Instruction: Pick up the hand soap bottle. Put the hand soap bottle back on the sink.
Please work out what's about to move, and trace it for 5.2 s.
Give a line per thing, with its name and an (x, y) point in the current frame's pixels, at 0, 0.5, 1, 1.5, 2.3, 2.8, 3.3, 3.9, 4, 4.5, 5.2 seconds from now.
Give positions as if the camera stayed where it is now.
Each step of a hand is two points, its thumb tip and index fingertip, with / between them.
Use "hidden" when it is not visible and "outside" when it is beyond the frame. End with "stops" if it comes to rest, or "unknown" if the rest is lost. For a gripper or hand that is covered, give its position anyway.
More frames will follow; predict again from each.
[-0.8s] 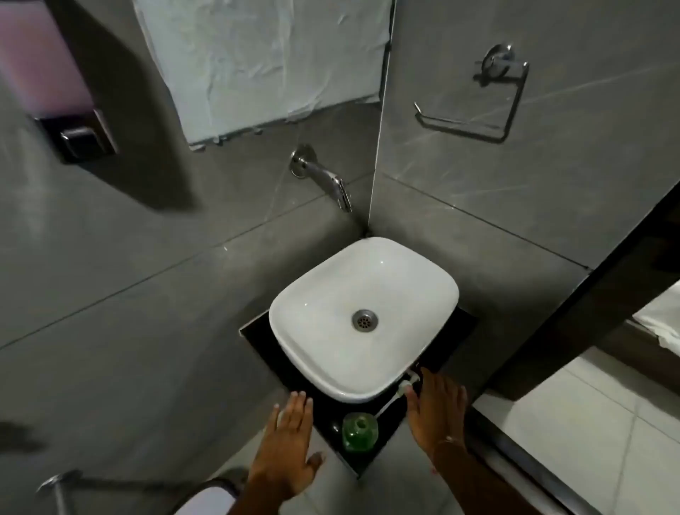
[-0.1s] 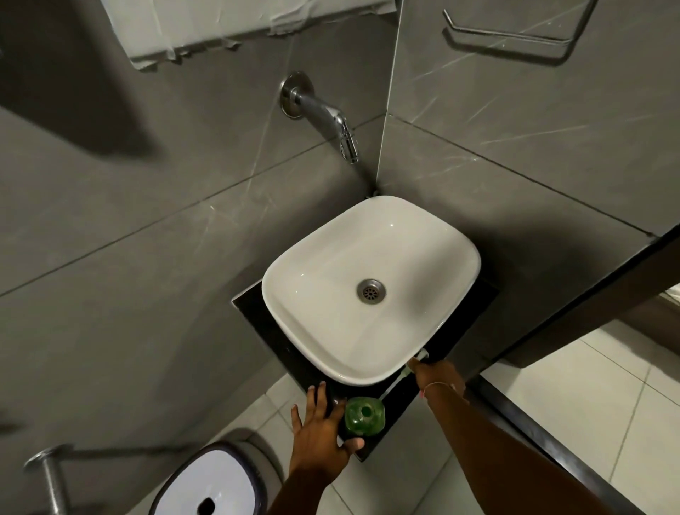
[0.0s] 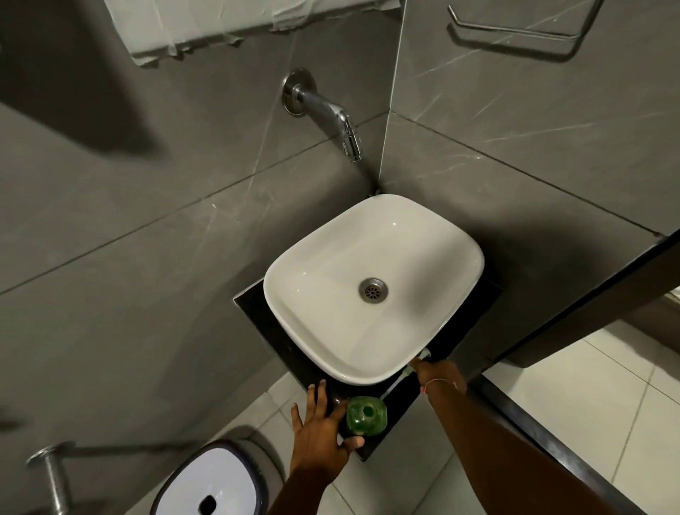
white soap pump with dip tube: (412, 367) (446, 374) (380, 401) (366, 406) stops
left hand: (363, 438)/(350, 398) (362, 440)/(352, 407) (362, 440)/(352, 403) (360, 440)/(349, 400) (356, 440)/(347, 409) (356, 440)/(346, 416) (360, 439)/(348, 407) (359, 438)/(348, 410) (355, 437)/(345, 416) (362, 439)/(349, 408) (361, 439)/(348, 411)
right hand: (408, 357)/(419, 382) (446, 374)/(444, 380) (375, 413)/(391, 404) (359, 427)/(370, 402) (358, 425)/(376, 406) (349, 424)/(373, 409) (346, 425)/(374, 406) (356, 428)/(373, 404) (348, 427)/(376, 407) (350, 424)/(365, 399) (361, 424)/(368, 410)

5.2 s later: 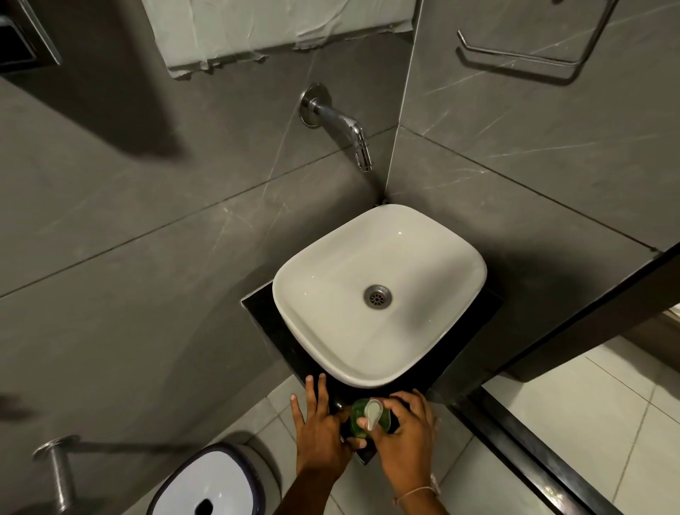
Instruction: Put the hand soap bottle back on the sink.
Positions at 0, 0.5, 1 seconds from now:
right hand: (365, 425)/(372, 411) (361, 429)/(372, 407) (370, 407)/(374, 395)

